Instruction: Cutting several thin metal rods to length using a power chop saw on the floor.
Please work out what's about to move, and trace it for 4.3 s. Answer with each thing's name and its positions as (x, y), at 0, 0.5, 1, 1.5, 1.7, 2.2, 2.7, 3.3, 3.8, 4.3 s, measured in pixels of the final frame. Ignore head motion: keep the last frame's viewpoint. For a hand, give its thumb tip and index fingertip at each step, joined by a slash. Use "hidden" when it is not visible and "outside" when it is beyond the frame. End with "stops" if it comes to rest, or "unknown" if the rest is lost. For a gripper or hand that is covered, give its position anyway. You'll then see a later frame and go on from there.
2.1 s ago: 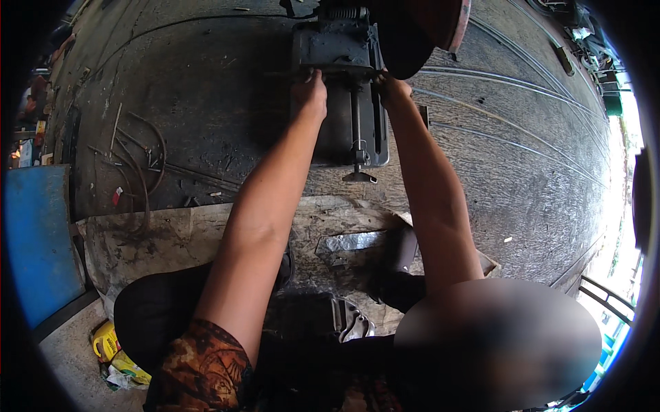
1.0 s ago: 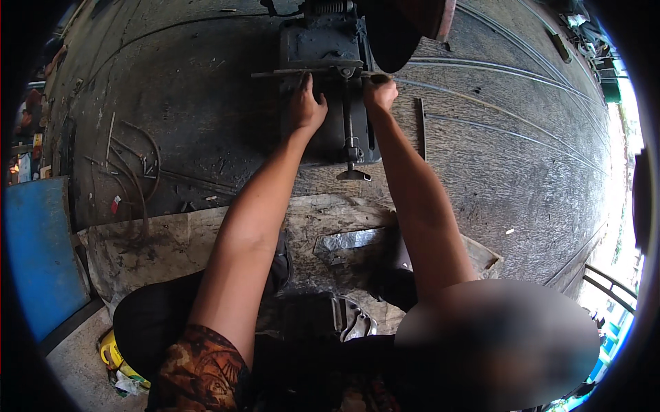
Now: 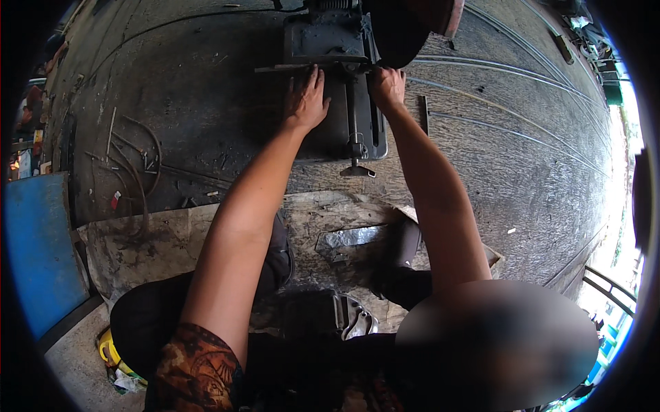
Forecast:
short dark metal bar: (426, 128) (426, 128) (426, 128) (426, 128) (426, 128) (426, 128) (426, 128) (418, 127) (399, 119) (386, 118)
right hand: (373, 74)/(372, 67) (369, 85)/(370, 68) (372, 82)/(370, 68) (375, 75)/(371, 67) (374, 73)/(371, 68) (374, 73)/(371, 64) (395, 85)/(399, 74) (418, 122)/(421, 116) (399, 105)/(400, 94) (389, 103)/(389, 90)

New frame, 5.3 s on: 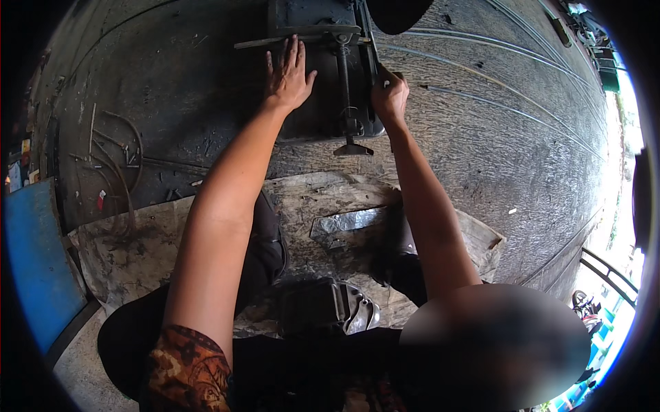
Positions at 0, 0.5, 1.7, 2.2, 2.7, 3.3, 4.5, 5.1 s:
short dark metal bar: (381, 87) (379, 87) (381, 89) (381, 89) (391, 111) (388, 134) (239, 107) (246, 107)
right hand: (380, 76)/(379, 65) (380, 77)/(381, 64) (379, 77)/(381, 65) (379, 77)/(381, 64) (391, 96)/(393, 87) (387, 113)/(383, 116) (242, 93)/(244, 88) (244, 96)/(248, 88)

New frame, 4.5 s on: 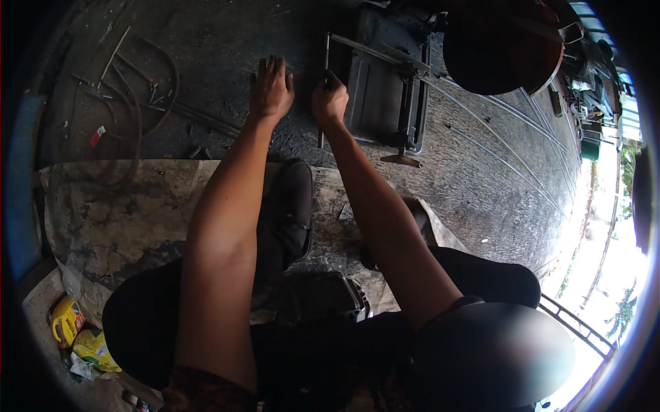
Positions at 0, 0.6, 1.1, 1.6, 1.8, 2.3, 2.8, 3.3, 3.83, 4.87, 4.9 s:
short dark metal bar: (324, 91) (327, 93) (351, 165) (371, 184) stops
left hand: (289, 75)/(281, 57) (291, 79)/(284, 62) (313, 101)/(308, 82) (360, 100)/(359, 81) (373, 89)/(373, 70) (379, 77)/(377, 55) (378, 80)/(372, 52) unknown
right hand: (326, 79)/(324, 75) (327, 82)/(327, 77) (356, 167)/(354, 161) (426, 163)/(425, 159) (442, 129)/(440, 125) (434, 97)/(429, 98) (434, 83)/(426, 82) (434, 82)/(425, 83) (434, 83)/(426, 84) (425, 81)/(419, 86) (424, 80)/(419, 85)

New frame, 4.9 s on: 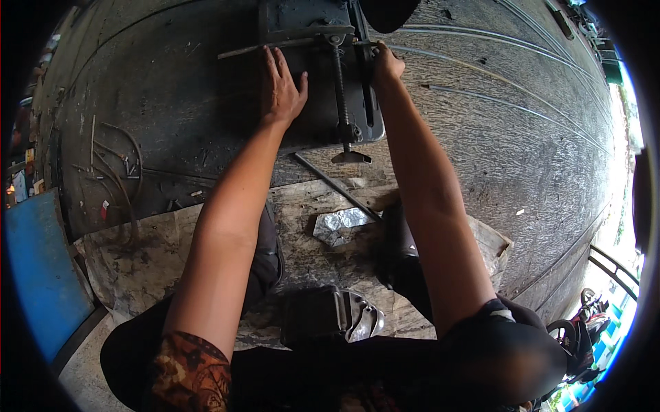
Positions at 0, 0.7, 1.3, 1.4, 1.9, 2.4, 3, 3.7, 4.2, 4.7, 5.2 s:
chop saw head with red blade guard: (389, 7) (389, 7) (389, 7) (389, 7) hidden outside outside (363, 2) (366, 13) (368, 15) (372, 17)
left hand: (309, 70)/(279, 47) (307, 73)/(283, 45) outside outside unknown
right hand: (382, 41)/(381, 49) (382, 42)/(382, 49) outside unknown

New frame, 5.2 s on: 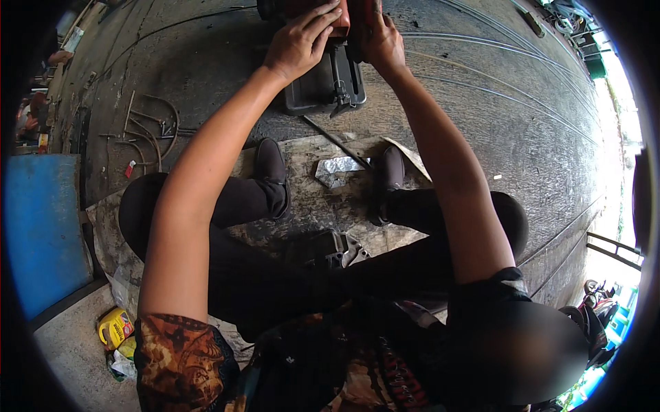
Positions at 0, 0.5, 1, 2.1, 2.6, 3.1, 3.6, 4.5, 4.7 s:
chop saw head with red blade guard: (343, 19) (344, 18) (338, 6) (356, 11) (359, 29) stops
left hand: (329, 25)/(340, 6) (329, 28)/(341, 7) outside outside outside (302, 62)/(297, 52) (312, 60)/(305, 47) (313, 61)/(297, 45) (313, 61)/(296, 46)
right hand: (360, 30)/outside (361, 30)/outside outside outside outside (365, 59)/(365, 61) (361, 55)/(362, 57) (364, 44)/(363, 51) (363, 46)/(362, 52)

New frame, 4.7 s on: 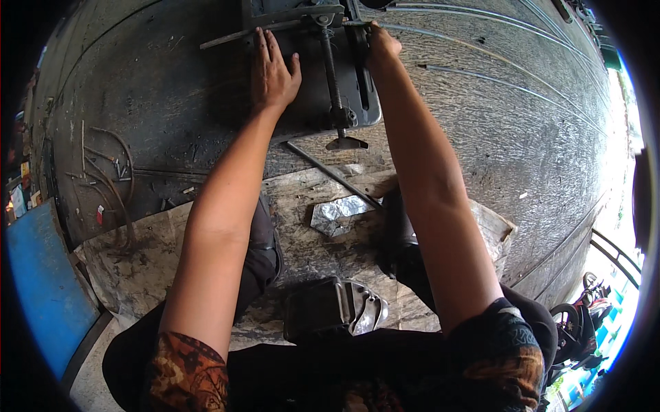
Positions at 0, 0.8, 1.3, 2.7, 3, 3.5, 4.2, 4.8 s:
left hand: (296, 53)/(267, 31) (297, 52)/(267, 30) (296, 53)/(268, 31) (296, 53)/(268, 31) (298, 53)/(269, 30) (295, 54)/(267, 32) (246, 81)/(230, 63) (239, 70)/(226, 50)
right hand: (372, 21)/(370, 29) (369, 21)/(368, 29) (369, 21)/(367, 30) (370, 20)/(375, 31) (372, 20)/(377, 30) (369, 22)/(373, 29) (282, 58)/(290, 53) (272, 27)/(282, 36)

